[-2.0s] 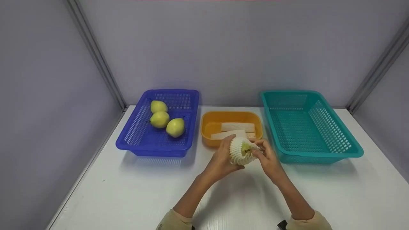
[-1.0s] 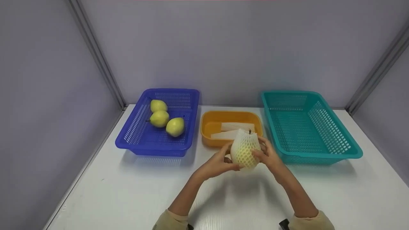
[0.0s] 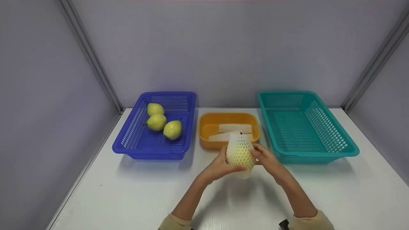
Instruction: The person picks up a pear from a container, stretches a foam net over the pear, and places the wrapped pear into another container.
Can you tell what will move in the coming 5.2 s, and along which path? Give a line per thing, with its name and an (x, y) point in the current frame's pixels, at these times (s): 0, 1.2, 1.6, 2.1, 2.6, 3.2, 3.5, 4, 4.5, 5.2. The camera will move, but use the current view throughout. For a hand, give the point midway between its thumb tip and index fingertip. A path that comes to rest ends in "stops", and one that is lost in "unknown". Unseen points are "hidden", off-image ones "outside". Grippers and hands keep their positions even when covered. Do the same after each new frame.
yellow pear in white foam net: (240, 155) (298, 129) (302, 130) (300, 127) (305, 120) (292, 134) (288, 140) stops
left hand: (238, 155) (271, 142) (275, 145) stops
right hand: (247, 147) (303, 127) (306, 127) (305, 126) (306, 118) (295, 133) (290, 139) (289, 141) (288, 136) (295, 127)

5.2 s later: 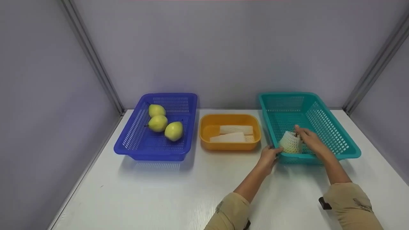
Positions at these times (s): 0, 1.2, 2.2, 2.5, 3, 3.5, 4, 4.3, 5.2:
left hand: (278, 146) (265, 145) (190, 142) (190, 143) (191, 143) (191, 142) (190, 142) (186, 133) (179, 140)
right hand: (296, 129) (315, 123) (255, 129) (222, 139) (196, 145) (191, 141) (189, 141) (188, 142) (191, 152)

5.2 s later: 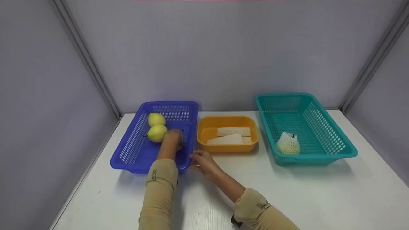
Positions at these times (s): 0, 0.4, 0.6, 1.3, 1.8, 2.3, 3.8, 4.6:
yellow pear: (177, 139) (177, 138) (177, 137) (177, 135) (201, 125) (226, 150) (238, 184) (237, 184)
right hand: (188, 155) (189, 156) (189, 156) (203, 150) (223, 137) (235, 150) (237, 180) (236, 180)

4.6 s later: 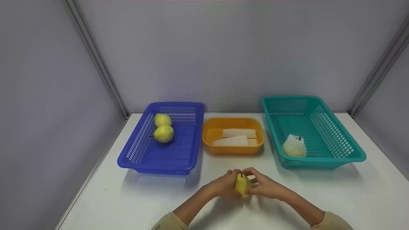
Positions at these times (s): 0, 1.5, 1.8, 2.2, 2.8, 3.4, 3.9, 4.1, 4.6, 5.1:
white foam net sleeve: (231, 141) (231, 141) (231, 141) (231, 141) (231, 141) (231, 141) (231, 145) (230, 145) (232, 141) (236, 134)
left hand: (241, 185) (229, 153) (214, 145) (209, 142) (210, 142) (211, 143) stops
right hand: (241, 182) (247, 173) (249, 166) (245, 158) (244, 151) (243, 141) (242, 141) (242, 144) (245, 140) (248, 137)

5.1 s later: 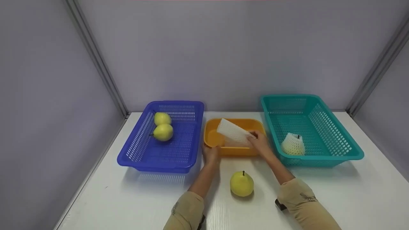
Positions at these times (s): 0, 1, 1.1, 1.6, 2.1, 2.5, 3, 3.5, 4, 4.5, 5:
white foam net sleeve: (235, 132) (242, 132) (242, 134) (245, 148) (245, 164) (250, 164) (235, 167) (251, 168) (252, 169) (250, 172) (244, 171)
left hand: (213, 143) (227, 141) (232, 141) (243, 152) (241, 158) (240, 158) (240, 159) (240, 172) (239, 160) (242, 158) (233, 161)
right hand: (247, 135) (253, 136) (253, 138) (251, 149) (249, 154) (249, 154) (255, 150) (263, 145) (261, 148) (254, 158) (249, 161)

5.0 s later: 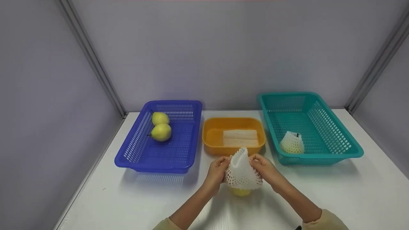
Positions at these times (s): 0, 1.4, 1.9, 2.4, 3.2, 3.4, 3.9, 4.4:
white foam net sleeve: (243, 171) (241, 182) (240, 183) (239, 183) (241, 182) (241, 183) stops
left hand: (232, 160) (230, 172) (226, 177) (230, 183) (237, 185) (236, 187) (236, 185) (237, 178)
right hand: (248, 161) (249, 175) (249, 181) (248, 180) (244, 184) (243, 185) (244, 186) (244, 178)

